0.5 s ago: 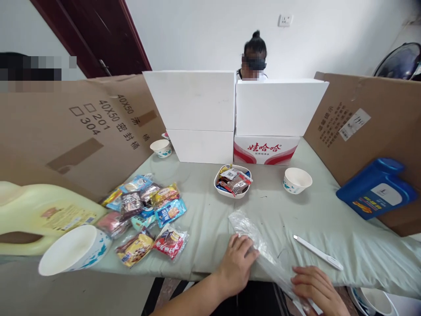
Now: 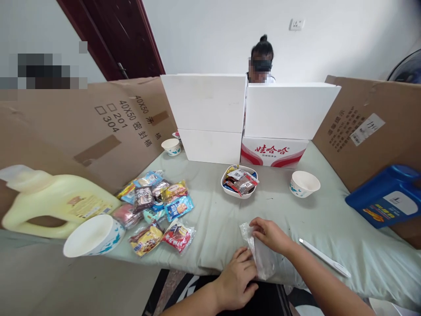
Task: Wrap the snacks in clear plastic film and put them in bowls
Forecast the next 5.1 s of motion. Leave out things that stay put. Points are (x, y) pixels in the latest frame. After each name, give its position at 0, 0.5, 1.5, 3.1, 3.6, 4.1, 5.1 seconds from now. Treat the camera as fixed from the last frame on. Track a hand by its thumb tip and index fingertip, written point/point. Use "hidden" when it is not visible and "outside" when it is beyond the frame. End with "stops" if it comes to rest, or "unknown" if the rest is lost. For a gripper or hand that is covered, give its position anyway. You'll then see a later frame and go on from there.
clear plastic film: (259, 253) (254, 254) (255, 252) (292, 185) hidden hidden hidden
red and white snack packet: (178, 236) (178, 236) (178, 236) (178, 236) (178, 236) (185, 240) (240, 233)
clear plastic film: (179, 237) (179, 237) (179, 237) (179, 237) (179, 237) (186, 240) (242, 234)
left hand: (257, 289)/(259, 282) (246, 247)/(248, 248) (252, 246)/(256, 238) (240, 236)/(245, 225) (246, 239)/(249, 234) (179, 240)/(196, 230) (238, 253)/(245, 252)
right hand: (256, 233)/(250, 228) (250, 231)/(246, 219) (260, 277)/(249, 273) (294, 192)/(288, 190) unknown

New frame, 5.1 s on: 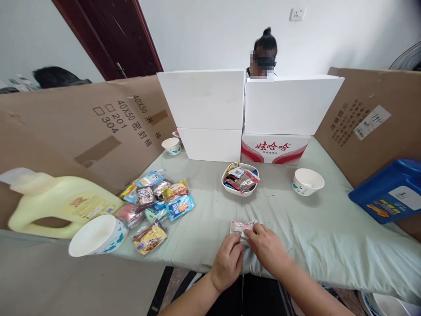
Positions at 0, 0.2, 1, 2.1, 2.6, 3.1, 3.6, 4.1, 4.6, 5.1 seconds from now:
red and white snack packet: (242, 231) (244, 232) (240, 234) (238, 247) (228, 234) (226, 213) (233, 176) stops
clear plastic film: (243, 232) (251, 234) (237, 233) (241, 249) (230, 249) (230, 245) (229, 243) (248, 239) (246, 245) (242, 244)
left hand: (240, 251)/(247, 250) (239, 247)/(245, 241) (217, 249)/(222, 248) (237, 254)/(240, 242) (226, 221)/(227, 225) (223, 218)/(225, 208) (234, 184)/(229, 175) (230, 250)/(235, 237) (240, 257)/(244, 235) (234, 229)/(239, 222)
right hand: (253, 237)/(247, 234) (278, 238)/(271, 234) (263, 225)/(260, 223) (252, 237)/(246, 230) (253, 238)/(246, 230) (252, 238)/(246, 231) (253, 238)/(245, 231) (274, 230)/(269, 220) (256, 238)/(253, 235) (250, 228)/(249, 217)

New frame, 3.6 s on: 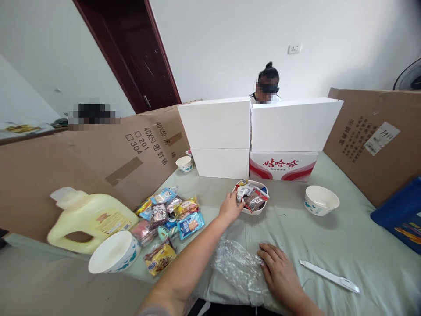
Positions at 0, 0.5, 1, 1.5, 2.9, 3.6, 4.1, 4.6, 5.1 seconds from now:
clear plastic film: (239, 268) (260, 263) (258, 271) (254, 269) (253, 258) (255, 257) (256, 249) (259, 246) (254, 256)
left hand: (243, 201)/(238, 192) (240, 276)/(245, 260) (251, 285)/(255, 259) (244, 251)/(249, 244) (229, 274)/(233, 265) (225, 250)/(225, 253) (228, 254)/(230, 231) (230, 251)/(230, 251) (226, 236)/(228, 236)
right hand: (264, 262)/(257, 254) (287, 254)/(281, 243) (268, 263)/(265, 259) (261, 251)/(260, 238) (275, 269)/(272, 250) (295, 260)/(292, 259) (293, 256)/(288, 251) (299, 263)/(295, 260) (288, 241)/(288, 234)

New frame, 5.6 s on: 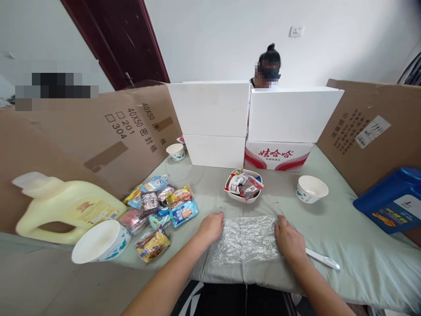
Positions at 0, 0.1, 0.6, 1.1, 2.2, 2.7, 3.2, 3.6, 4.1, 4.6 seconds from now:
clear plastic film: (246, 240) (247, 239) (250, 239) (244, 243) (251, 246) (252, 239) (252, 238) (252, 238) (257, 247) (277, 262)
left hand: (221, 222)/(222, 221) (224, 221)/(226, 220) (257, 251)/(259, 227) (223, 237)/(223, 220) (218, 252)/(225, 254) (218, 233)/(221, 234) (220, 230)/(222, 225) (237, 235)/(241, 226) (251, 251)/(251, 236) (264, 281)/(280, 270)
right hand: (278, 224)/(279, 218) (276, 224)/(278, 219) (271, 226)/(271, 217) (265, 240)/(267, 224) (283, 265)/(277, 266) (284, 245)/(281, 238) (285, 242)/(284, 232) (261, 251)/(261, 233) (282, 286)/(280, 259) (298, 315)/(293, 315)

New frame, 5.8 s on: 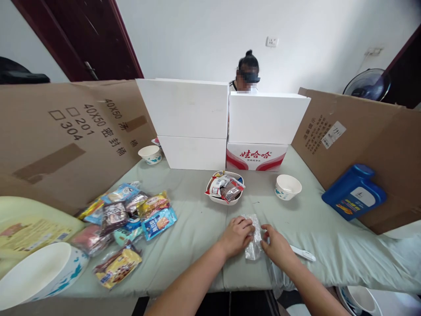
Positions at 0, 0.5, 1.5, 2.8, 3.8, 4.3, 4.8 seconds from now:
clear plastic film: (253, 237) (254, 238) (248, 233) (245, 242) hidden hidden hidden
blue snack packet: (159, 223) (159, 223) (159, 223) (159, 223) (159, 223) (162, 222) (180, 231)
clear plastic film: (160, 224) (160, 224) (160, 224) (160, 224) (160, 224) (163, 222) (181, 232)
left hand: (252, 238)/(256, 231) (253, 239)/(258, 227) (239, 232)/(251, 216) (232, 245)/(236, 235) (236, 253)/(239, 241) (166, 230)/(160, 216) (176, 229)/(179, 214)
right hand: (264, 238)/(260, 226) (260, 274)/(255, 266) (254, 228)/(251, 227) (246, 249)/(241, 239) (266, 199)/(265, 198) unknown

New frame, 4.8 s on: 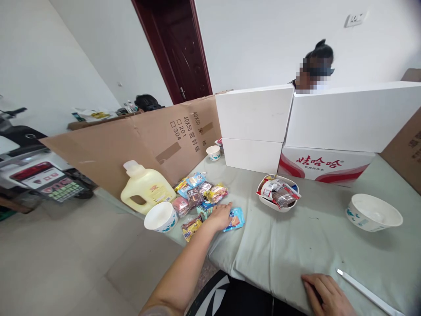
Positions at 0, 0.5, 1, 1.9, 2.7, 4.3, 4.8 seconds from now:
blue snack packet: (234, 219) (293, 257) (291, 253) (295, 260) (292, 262) (286, 271) (284, 177)
clear plastic film: (235, 220) (295, 258) (291, 254) (300, 263) (298, 261) (292, 260) (296, 249)
left hand: (231, 216)/(233, 204) (287, 264)/(296, 259) (279, 274)/(290, 265) (272, 248)/(276, 250) (269, 260)/(276, 254) (269, 255)/(279, 252) (269, 260)/(277, 261)
right hand: (306, 286)/(302, 280) (327, 287)/(318, 279) (305, 266)/(296, 260) (329, 267)/(322, 262) (308, 290)/(303, 288) (293, 279)/(288, 262) (285, 177)/(287, 173)

